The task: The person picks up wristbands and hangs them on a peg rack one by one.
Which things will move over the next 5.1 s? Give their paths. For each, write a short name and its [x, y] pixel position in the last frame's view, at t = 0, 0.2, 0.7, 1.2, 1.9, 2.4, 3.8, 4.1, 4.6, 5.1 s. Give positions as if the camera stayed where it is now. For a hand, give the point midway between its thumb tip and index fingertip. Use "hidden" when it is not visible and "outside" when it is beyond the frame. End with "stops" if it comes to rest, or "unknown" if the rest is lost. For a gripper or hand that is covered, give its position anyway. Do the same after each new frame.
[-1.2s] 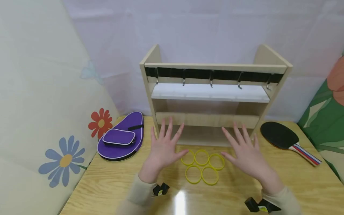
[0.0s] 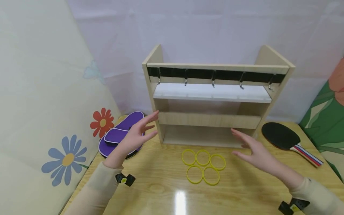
yellow wristband: [218, 162] [218, 162] [218, 162] [218, 162] [218, 162] [218, 161] [221, 155] [220, 148] [203, 135] [186, 117]
left hand: [148, 121] [140, 116] [140, 110] [146, 106] [148, 105] stops
right hand: [220, 140] [220, 141] [219, 143] [214, 150] [210, 154] [210, 156] [214, 151] [216, 144] [201, 133] [184, 117]

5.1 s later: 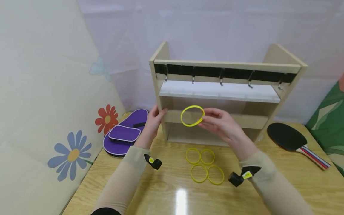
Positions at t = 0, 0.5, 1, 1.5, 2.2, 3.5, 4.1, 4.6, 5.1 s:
yellow wristband: [192, 116] [178, 96] [169, 87] [168, 90] stops
right hand: [190, 115] [177, 99] [168, 92] [164, 95] [163, 97] [186, 125] [199, 143] [208, 152] [208, 160]

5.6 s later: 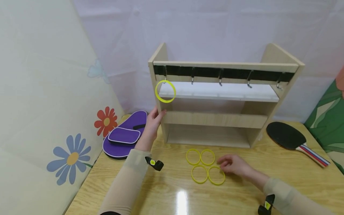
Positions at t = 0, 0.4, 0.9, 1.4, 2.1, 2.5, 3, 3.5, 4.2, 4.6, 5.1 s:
yellow wristband: [217, 176] [217, 175] [218, 175] [221, 168] [220, 150] [219, 143] [214, 134] [207, 121] [199, 99] [197, 88] [194, 91]
right hand: [208, 166] [207, 168] [209, 167] [212, 158] [211, 144] [213, 139] [210, 130] [203, 119] [196, 99] [194, 91] [192, 95]

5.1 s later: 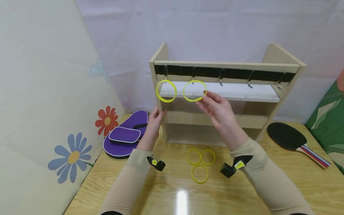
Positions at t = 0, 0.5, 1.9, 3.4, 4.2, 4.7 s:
yellow wristband: [207, 157] [207, 157] [207, 157] [208, 157] [209, 157] [212, 150]
right hand: [192, 95] [190, 97] [197, 130] [200, 150] [201, 151] [207, 144]

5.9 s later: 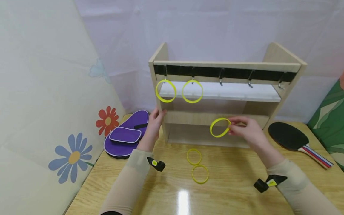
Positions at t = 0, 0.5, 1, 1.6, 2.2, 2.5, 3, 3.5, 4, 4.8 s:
yellow wristband: [220, 128] [220, 116] [223, 99] [224, 92] [220, 92] stops
right hand: [216, 123] [215, 114] [219, 101] [219, 97] [214, 102] [209, 109] [202, 130] [198, 145] [195, 157] [193, 166]

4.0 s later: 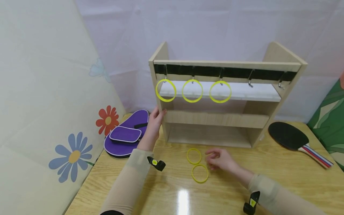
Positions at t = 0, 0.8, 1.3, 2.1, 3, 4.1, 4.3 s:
yellow wristband: [200, 173] [201, 174] [202, 174] [217, 155] [237, 127] [251, 98] [252, 97]
right hand: [195, 156] [193, 165] [194, 165] [211, 148] [231, 122] [249, 97] [249, 96]

